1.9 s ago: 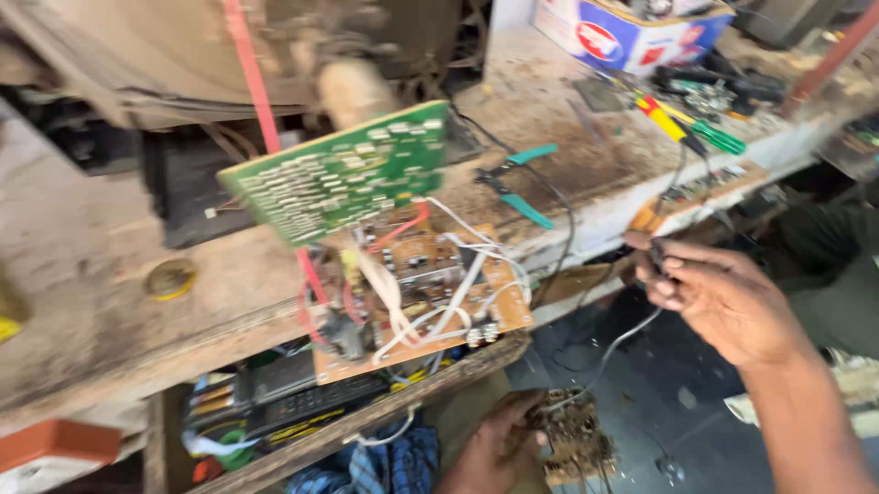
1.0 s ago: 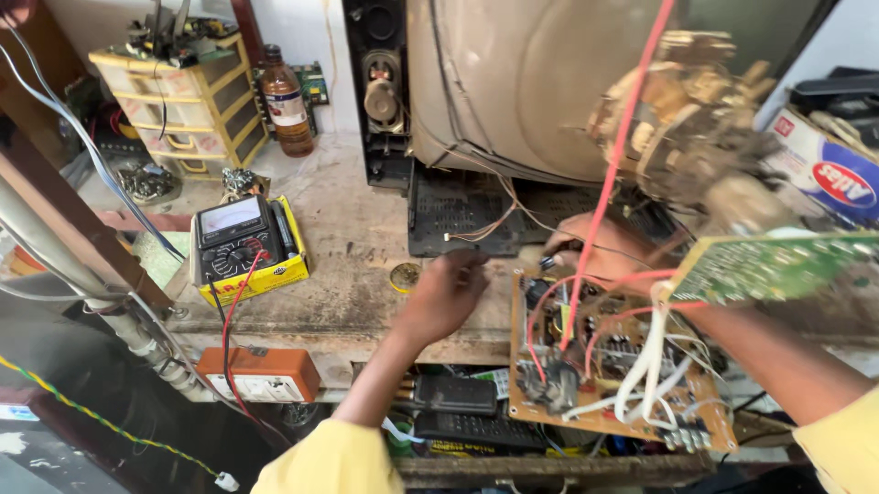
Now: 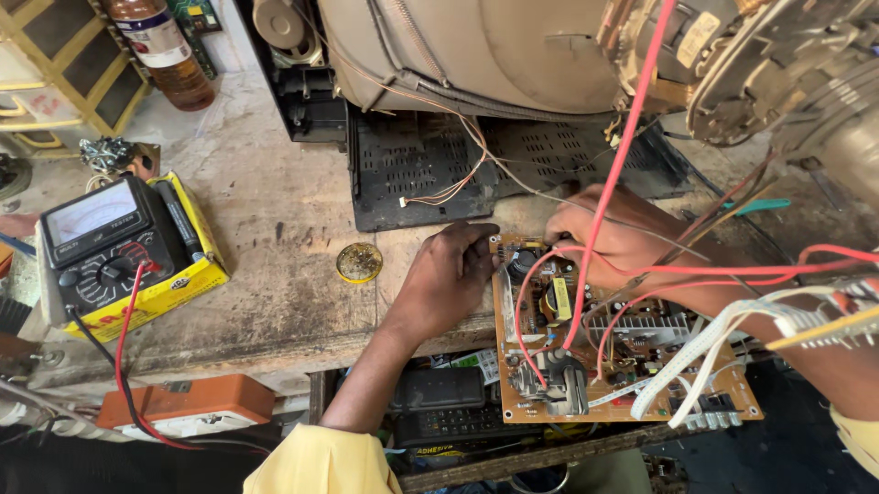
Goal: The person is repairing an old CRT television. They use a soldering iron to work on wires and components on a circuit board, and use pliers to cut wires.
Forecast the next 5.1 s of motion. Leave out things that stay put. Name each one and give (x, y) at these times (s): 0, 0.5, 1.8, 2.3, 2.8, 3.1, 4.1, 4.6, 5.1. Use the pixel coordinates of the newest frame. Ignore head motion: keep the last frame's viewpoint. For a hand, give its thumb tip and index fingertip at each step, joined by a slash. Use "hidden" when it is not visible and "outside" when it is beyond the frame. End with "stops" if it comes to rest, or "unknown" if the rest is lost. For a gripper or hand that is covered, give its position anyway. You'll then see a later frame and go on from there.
CRT television: (563, 62) (563, 62) (563, 62) (563, 62) (563, 62) (563, 62) outside outside outside
brown main circuit board: (618, 336) (616, 343) (656, 350) (656, 350) (656, 350) (656, 350) (656, 350) (656, 350) (684, 398)
teal-handled wire cutters: (755, 207) (755, 207) (758, 247) (753, 224) hidden hidden (798, 199) stops
short black cable with power switch: (563, 247) hidden (683, 229) stops
left hand: (491, 256)/(494, 229) (493, 264)/(498, 239) (418, 210)/(409, 162) (400, 256)/(408, 236) (355, 194)/(347, 162) (181, 3)/(187, 15) outside/(272, 4) (597, 365)/(562, 251) (679, 489)/(646, 366)
right hand: (557, 255)/(557, 236) (578, 267)/(564, 230) (783, 268)/(812, 204) (810, 272)/(821, 253) (792, 134)/(775, 128) (737, 56)/(694, 79) (743, 54)/(708, 91) (778, 302)/(775, 311) (697, 419)/(689, 384)

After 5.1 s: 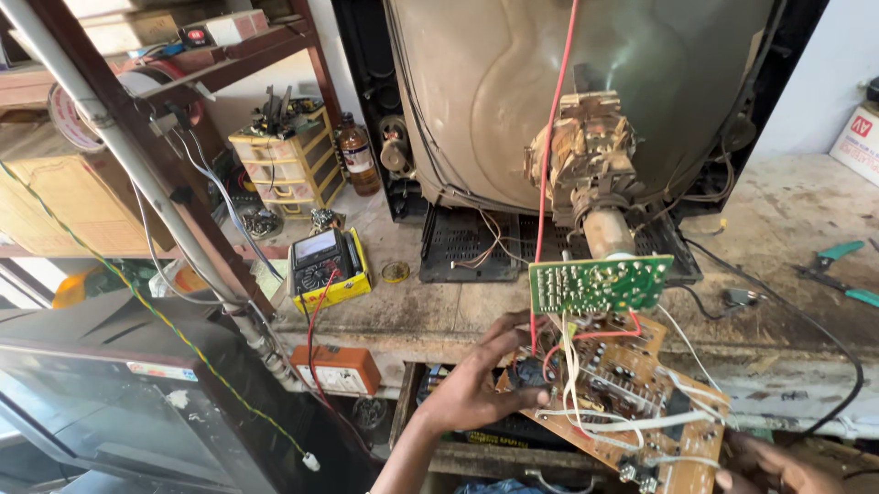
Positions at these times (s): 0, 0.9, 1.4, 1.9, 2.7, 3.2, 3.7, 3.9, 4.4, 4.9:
brown main circuit board: (625, 398) (613, 347) (611, 333) (601, 339) (647, 320) stops
short black cable with power switch: (714, 307) (714, 307) (714, 307) (714, 307) (707, 290) (727, 334) (704, 307) (698, 298) (702, 310) (707, 322)
small green board with white wires: hidden outside outside (801, 444) (759, 450) stops
left hand: (547, 406)/(543, 336) (507, 317)/(503, 304) (501, 322)/(491, 309) (498, 336)/(496, 323) (670, 385)/(672, 365) (739, 316)/(732, 330) (732, 304)/(724, 310) (730, 299)/(708, 303) (741, 307)/(705, 323) (723, 246)/(726, 242)
right hand: (703, 465)/(704, 436) (726, 482)/(764, 433) outside (835, 456)/(836, 433) (757, 298)/(745, 275) (791, 339)/(773, 321) (794, 331)/(794, 302) outside (748, 239)/(748, 218) (797, 250)/(810, 229)

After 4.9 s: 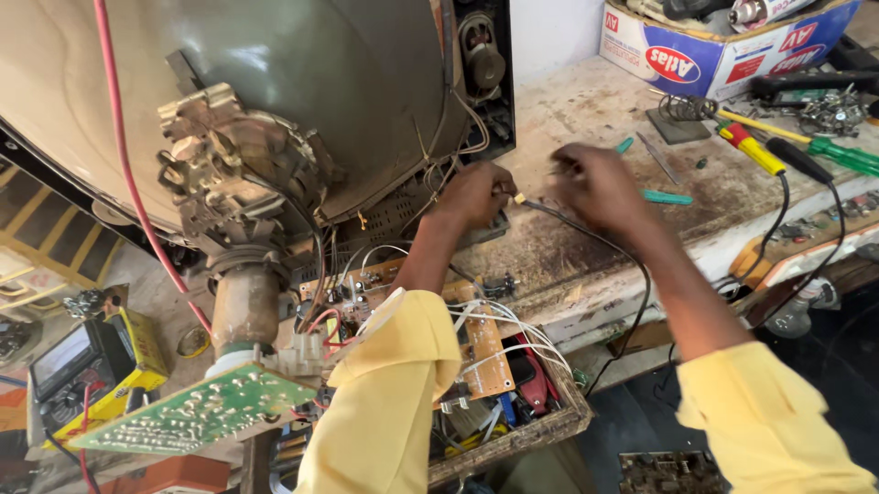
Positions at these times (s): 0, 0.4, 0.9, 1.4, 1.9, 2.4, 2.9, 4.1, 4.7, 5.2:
teal-handled wire cutters: (643, 178) (601, 163) (548, 175) (517, 160) (502, 170) (509, 174) (508, 176) (508, 173) (512, 177) (549, 179)
thin beige speaker wire: (481, 148) (478, 131) (477, 134) (480, 129) (478, 132) (481, 133) stops
left hand: (502, 195)/(504, 189) (494, 159)/(493, 159) (497, 158)/(496, 164) (480, 154)/(485, 151) (480, 155)/(487, 153) (481, 154)/(488, 157) (480, 156)/(488, 155) (484, 168)/(493, 159) (490, 172)/(497, 161) (494, 176)/(503, 161)
right hand: (554, 182)/(559, 157) (598, 185)/(607, 179) (533, 198)/(529, 174) (517, 160)/(520, 170) (496, 171)/(509, 182) (499, 170)/(514, 186) (497, 170)/(519, 187) (503, 181)/(520, 190) (507, 181)/(525, 191) (535, 188)/(553, 183)

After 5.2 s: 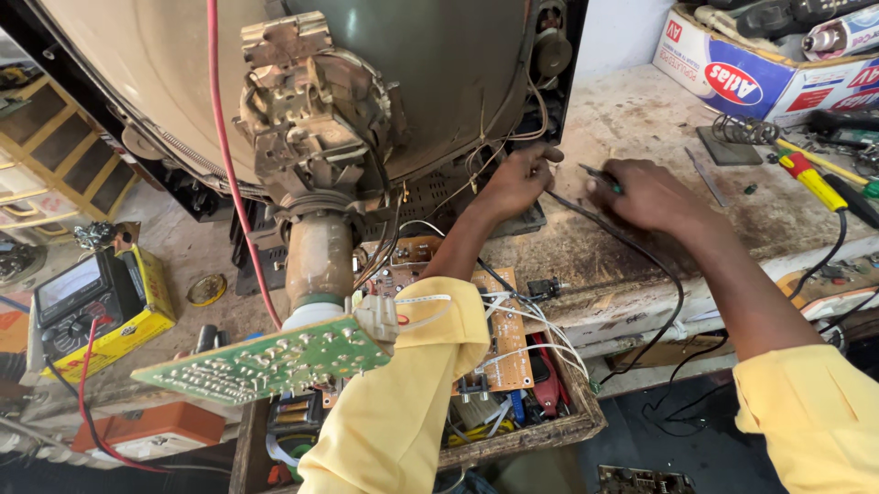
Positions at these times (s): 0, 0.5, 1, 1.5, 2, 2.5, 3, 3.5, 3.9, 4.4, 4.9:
brown main circuit board: (439, 327) (439, 327) (439, 327) (441, 340) (442, 349) (418, 364) (369, 379) (353, 349) stops
teal-handled wire cutters: (607, 181) (646, 181) (625, 201) (625, 201) (625, 201) (625, 201) (625, 201) (625, 201) (648, 210) (646, 113) (576, 120)
short black cable with power switch: (533, 291) (533, 291) (520, 291) (508, 292) (498, 292) (489, 293) (607, 234) (582, 245) stops
thin beige speaker wire: (538, 130) (533, 129) (533, 129) (533, 129) (533, 129) (533, 129) (533, 129) (533, 129) (542, 137) (526, 131) (524, 141)
left hand: (546, 171)/(557, 157) (510, 236)/(532, 195) outside (374, 404)/(298, 334) (358, 379)/(328, 354) (320, 375)/(301, 346) (321, 352)/(305, 305) (535, 302)/(545, 256) (563, 176)/(559, 150) (553, 161)/(552, 151) (541, 166)/(540, 158)
right hand: (587, 189)/(604, 187) (570, 201)/(575, 175) (482, 291)/(472, 254) (415, 267)/(391, 249) (396, 249)/(410, 250) (399, 249)/(415, 250) (620, 111)/(615, 102) (593, 185)/(607, 151) (633, 240)/(634, 181) (611, 152)/(620, 141) (551, 163)/(563, 146)

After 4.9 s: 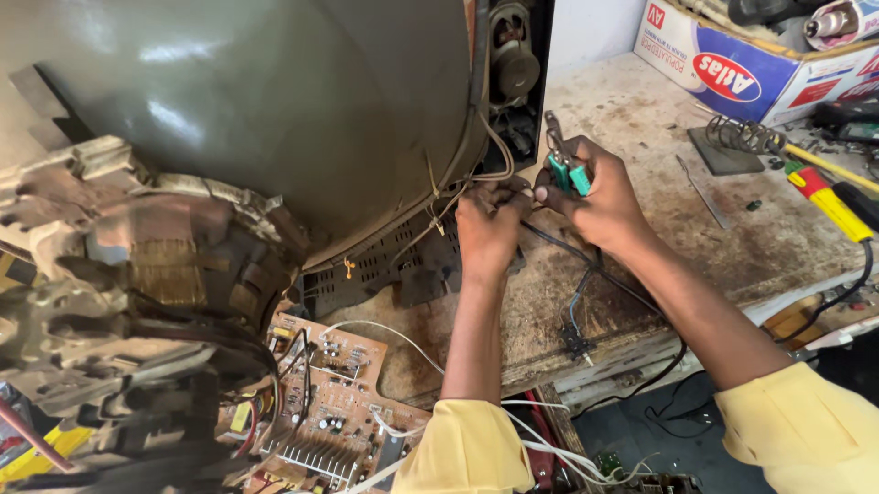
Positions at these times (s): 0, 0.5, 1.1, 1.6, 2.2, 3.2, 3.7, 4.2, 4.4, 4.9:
teal-handled wire cutters: (564, 162) (572, 184) (555, 197) (554, 200) (580, 172) (562, 182) (549, 191) (552, 191) (552, 192) (558, 199)
left hand: (524, 197)/(523, 186) (518, 188)/(511, 180) (515, 200)/(511, 191) (510, 202)/(510, 193) (548, 192)/(522, 211) (507, 190)/(506, 181) (508, 188)/(507, 180) (506, 189)/(505, 178) (506, 188)/(497, 177) (534, 185)/(517, 200)
right hand: (537, 192)/(551, 172) (586, 204)/(586, 153) (573, 215)/(580, 174) (576, 212)/(587, 187) (581, 192)/(585, 182) (568, 196)/(567, 168) (565, 212)/(571, 175) (572, 204)/(580, 184) (568, 206)/(578, 188) (567, 211)/(574, 192)

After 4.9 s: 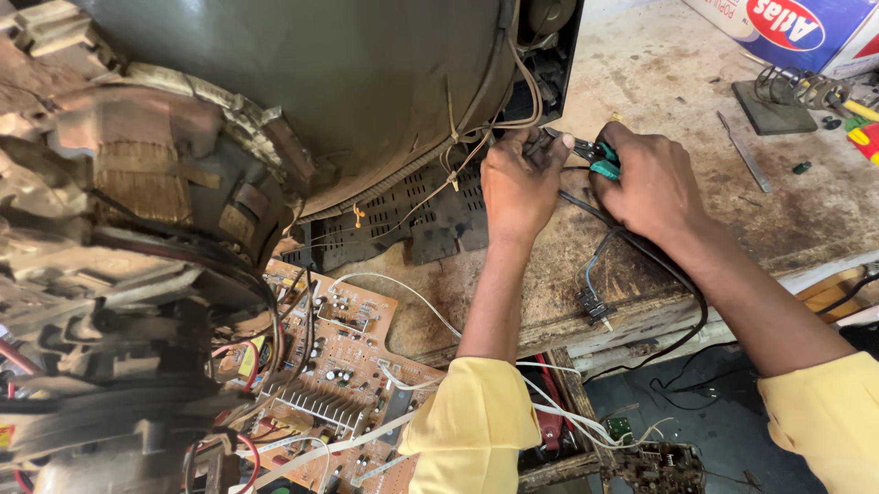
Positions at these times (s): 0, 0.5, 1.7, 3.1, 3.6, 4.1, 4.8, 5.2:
teal-handled wire cutters: (596, 155) (643, 146) hidden (711, 208) stops
small round yellow flux tin: hidden hidden (94, 383) hidden outside (841, 412) (639, 169) (597, 174)
thin beige speaker wire: (530, 115) (536, 114) hidden (543, 131) (543, 131) (543, 131) (538, 121) (540, 121)
wooden tool drawer: (549, 419) (549, 419) (410, 456) outside outside stops
left hand: (569, 138)/(549, 156) (581, 152)/(551, 139) outside (76, 377)/outside outside (626, 367)/(581, 278) (543, 175)/(545, 152) (549, 172)/(549, 163)
right hand: (602, 171)/(612, 151) (622, 161)/(669, 138) outside/(489, 484) outside outside (766, 397)/(833, 342) (622, 205)/(644, 141) (592, 202)/(599, 148)

